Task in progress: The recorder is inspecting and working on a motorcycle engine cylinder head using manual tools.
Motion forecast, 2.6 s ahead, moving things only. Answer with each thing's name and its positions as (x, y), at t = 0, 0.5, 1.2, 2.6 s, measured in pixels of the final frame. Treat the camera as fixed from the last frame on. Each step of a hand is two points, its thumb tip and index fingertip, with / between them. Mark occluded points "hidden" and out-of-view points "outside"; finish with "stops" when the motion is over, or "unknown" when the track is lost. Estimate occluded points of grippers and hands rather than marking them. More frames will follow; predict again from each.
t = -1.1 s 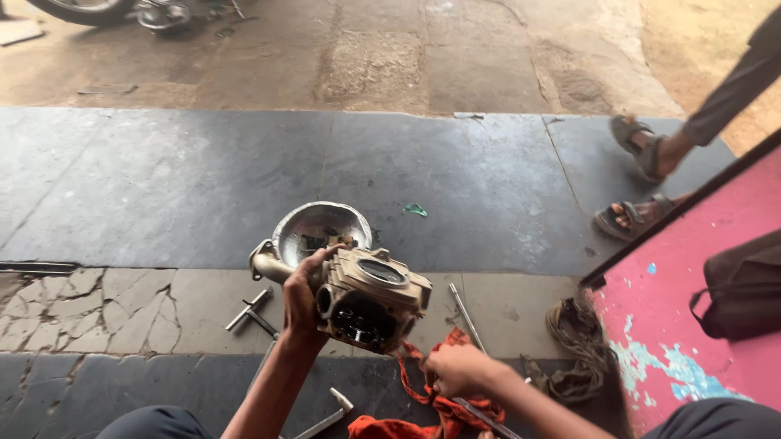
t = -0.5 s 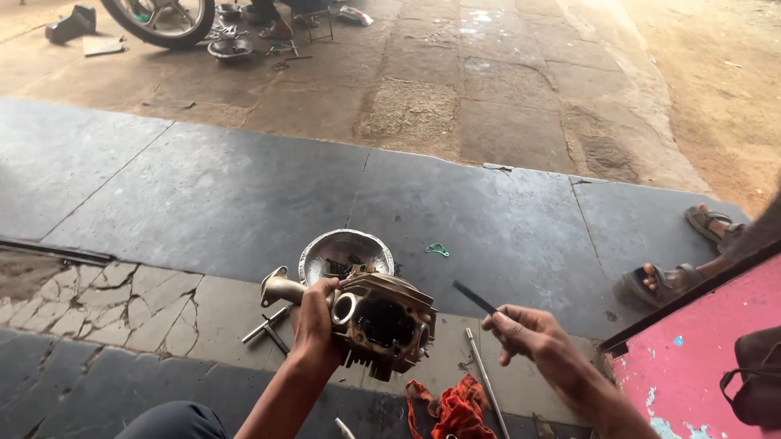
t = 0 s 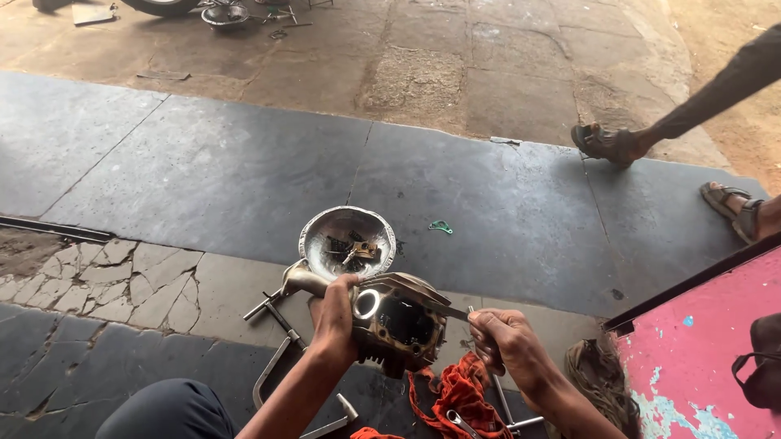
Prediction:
motorcycle cylinder head with intake pipe: (395, 321) (411, 331) (408, 337) (305, 270)
thin flat metal blade: (454, 313) (463, 317) (460, 338) (432, 378)
orange rag: (461, 393) (461, 393) (461, 393) (473, 432)
left hand: (355, 277)/(371, 286) (367, 287)/(379, 296) (371, 287)/(379, 302) (256, 212)/(267, 214)
right hand: (475, 314)/(491, 343) (479, 316)/(494, 346) (477, 334)/(496, 358) outside/(495, 424)

